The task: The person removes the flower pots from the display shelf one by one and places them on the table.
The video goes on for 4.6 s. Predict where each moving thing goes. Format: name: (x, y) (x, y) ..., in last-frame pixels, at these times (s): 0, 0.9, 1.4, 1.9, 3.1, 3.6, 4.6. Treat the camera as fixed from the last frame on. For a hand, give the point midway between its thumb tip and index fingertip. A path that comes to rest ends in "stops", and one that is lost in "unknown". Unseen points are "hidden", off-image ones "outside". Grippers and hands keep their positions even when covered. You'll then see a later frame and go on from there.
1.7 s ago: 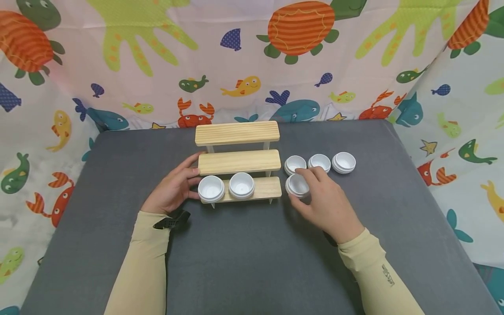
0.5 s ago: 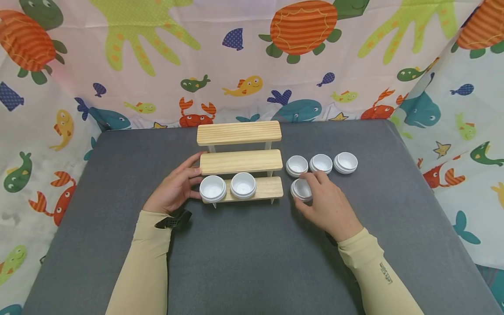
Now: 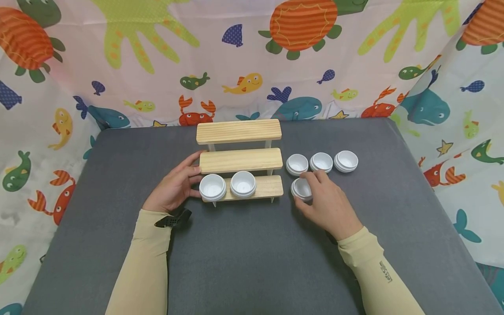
right hand: (300, 187) (300, 187) (301, 186) (301, 186) (299, 186) (279, 182) (238, 186)

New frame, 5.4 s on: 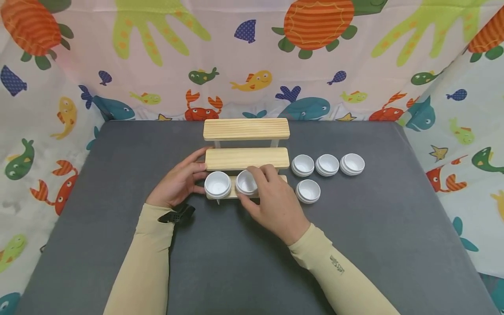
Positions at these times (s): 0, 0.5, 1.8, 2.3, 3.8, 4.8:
small white pot: (247, 183) (248, 183) (248, 185) (250, 186) (316, 183) (337, 184)
right hand: (246, 183) (247, 183) (247, 184) (249, 185) (314, 183) (335, 184)

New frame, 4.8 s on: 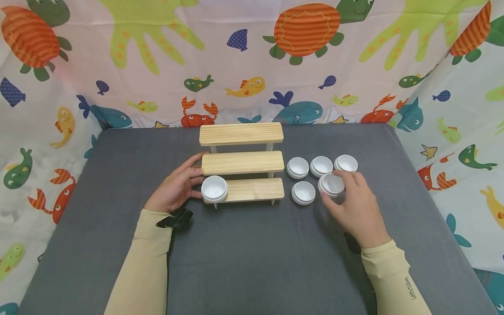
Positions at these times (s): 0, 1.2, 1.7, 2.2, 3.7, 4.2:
right hand: (329, 184) (328, 187) (327, 188) (327, 188) (322, 182) (293, 177)

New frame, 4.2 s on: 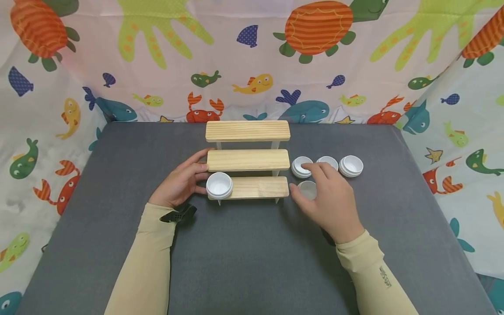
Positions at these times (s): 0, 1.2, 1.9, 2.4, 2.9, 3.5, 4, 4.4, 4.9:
small white pot: (219, 186) (219, 186) (219, 186) (219, 186) (221, 186) (234, 187) (261, 187) (285, 186) (314, 183)
right hand: (299, 176) (220, 187) (217, 186) (218, 186) (221, 186) (234, 186) (262, 186) (286, 185) (316, 183)

